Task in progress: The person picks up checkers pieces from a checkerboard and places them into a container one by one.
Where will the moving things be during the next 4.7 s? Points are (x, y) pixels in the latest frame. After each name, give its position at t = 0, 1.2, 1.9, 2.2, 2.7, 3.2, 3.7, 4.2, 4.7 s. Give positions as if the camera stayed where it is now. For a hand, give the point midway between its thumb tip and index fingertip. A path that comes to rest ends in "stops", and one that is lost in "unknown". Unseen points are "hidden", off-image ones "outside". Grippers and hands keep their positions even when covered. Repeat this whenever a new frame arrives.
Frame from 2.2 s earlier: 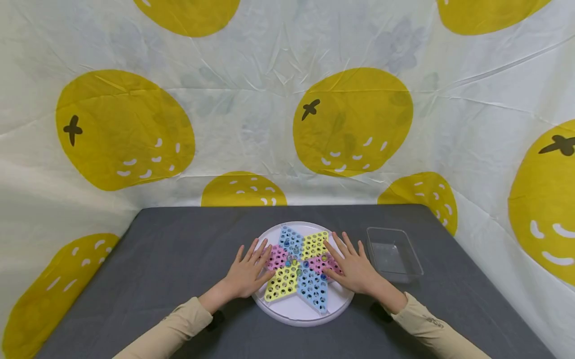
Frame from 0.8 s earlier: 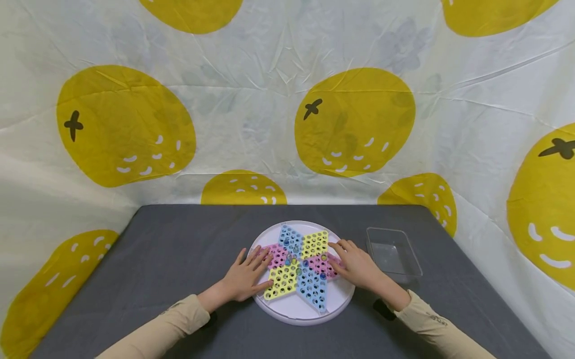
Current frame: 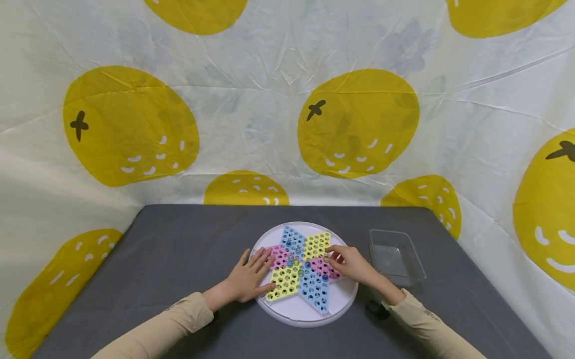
yellow glass marble: (326, 258) (325, 259) (325, 259) (325, 258) (328, 256) (338, 254) (351, 249) (367, 246) (382, 243)
right hand: (334, 259) (332, 262) (331, 261) (331, 261) (335, 259) (345, 257) (358, 251) (374, 247) (391, 244)

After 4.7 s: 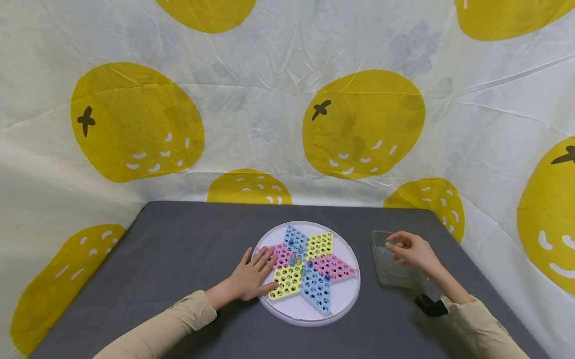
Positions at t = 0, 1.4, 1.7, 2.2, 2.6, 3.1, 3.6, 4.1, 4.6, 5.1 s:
yellow glass marble: (387, 244) (398, 247) (383, 275) stops
right hand: (394, 245) (405, 248) (404, 248) (401, 248) (390, 248) (371, 254) (352, 266) (337, 277) (332, 281) (330, 282)

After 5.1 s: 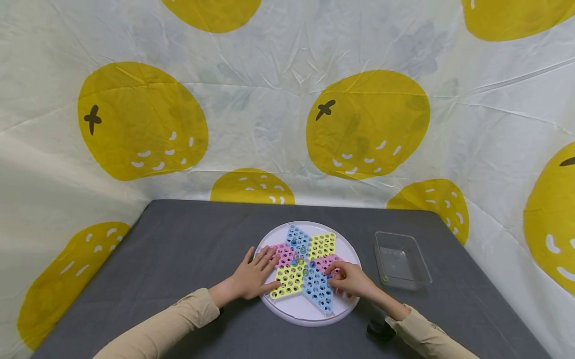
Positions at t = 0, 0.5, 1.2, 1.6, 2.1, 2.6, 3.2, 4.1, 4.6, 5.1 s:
dark blue glass marble: (329, 277) (329, 277) (329, 278) (330, 276) (337, 273) (348, 269) (365, 263) (394, 255) (400, 251) (405, 249)
right hand: (332, 282) (334, 281) (334, 282) (336, 281) (342, 277) (354, 272) (370, 267) (400, 258) (406, 253) (410, 252)

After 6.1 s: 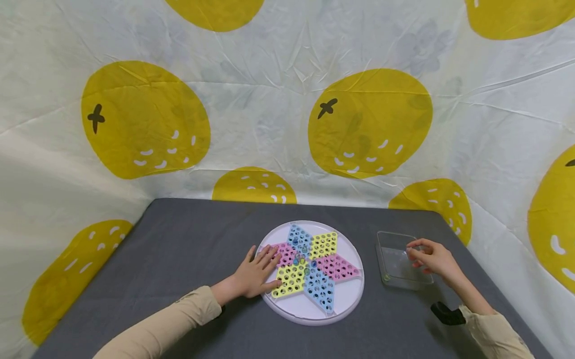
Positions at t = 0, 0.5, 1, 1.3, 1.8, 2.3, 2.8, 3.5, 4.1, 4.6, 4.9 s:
dark blue glass marble: (408, 247) (393, 281) stops
right hand: (414, 250) (414, 251) (406, 250) (400, 249) (386, 249) (363, 254) (344, 259) (327, 266) (319, 264) stops

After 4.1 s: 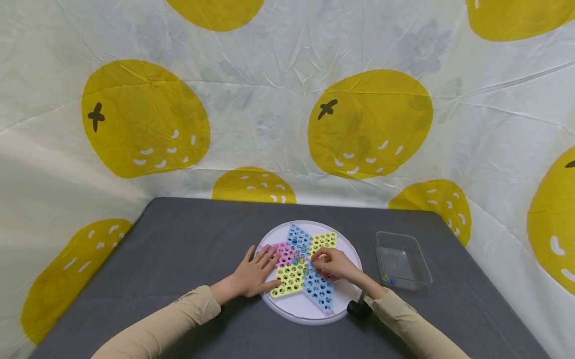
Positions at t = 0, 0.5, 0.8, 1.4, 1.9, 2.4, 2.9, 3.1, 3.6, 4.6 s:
blue glass marble: (313, 262) (312, 263) (312, 263) (313, 262) (322, 261) (342, 257) (368, 252) (379, 251) (397, 248) (408, 249)
right hand: (318, 264) (316, 265) (317, 266) (318, 266) (327, 262) (347, 260) (372, 254) (383, 253) (405, 250) (416, 250)

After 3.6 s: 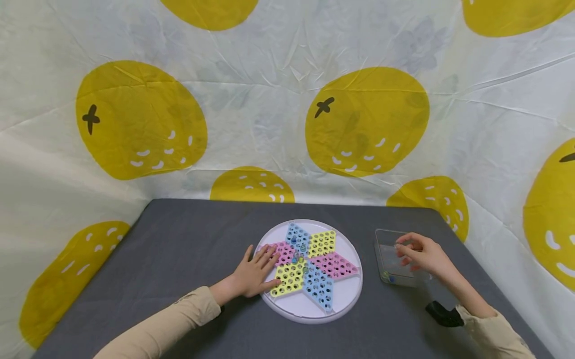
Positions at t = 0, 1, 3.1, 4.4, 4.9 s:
right hand: (404, 247) (414, 247) (394, 250) (346, 254) (334, 255)

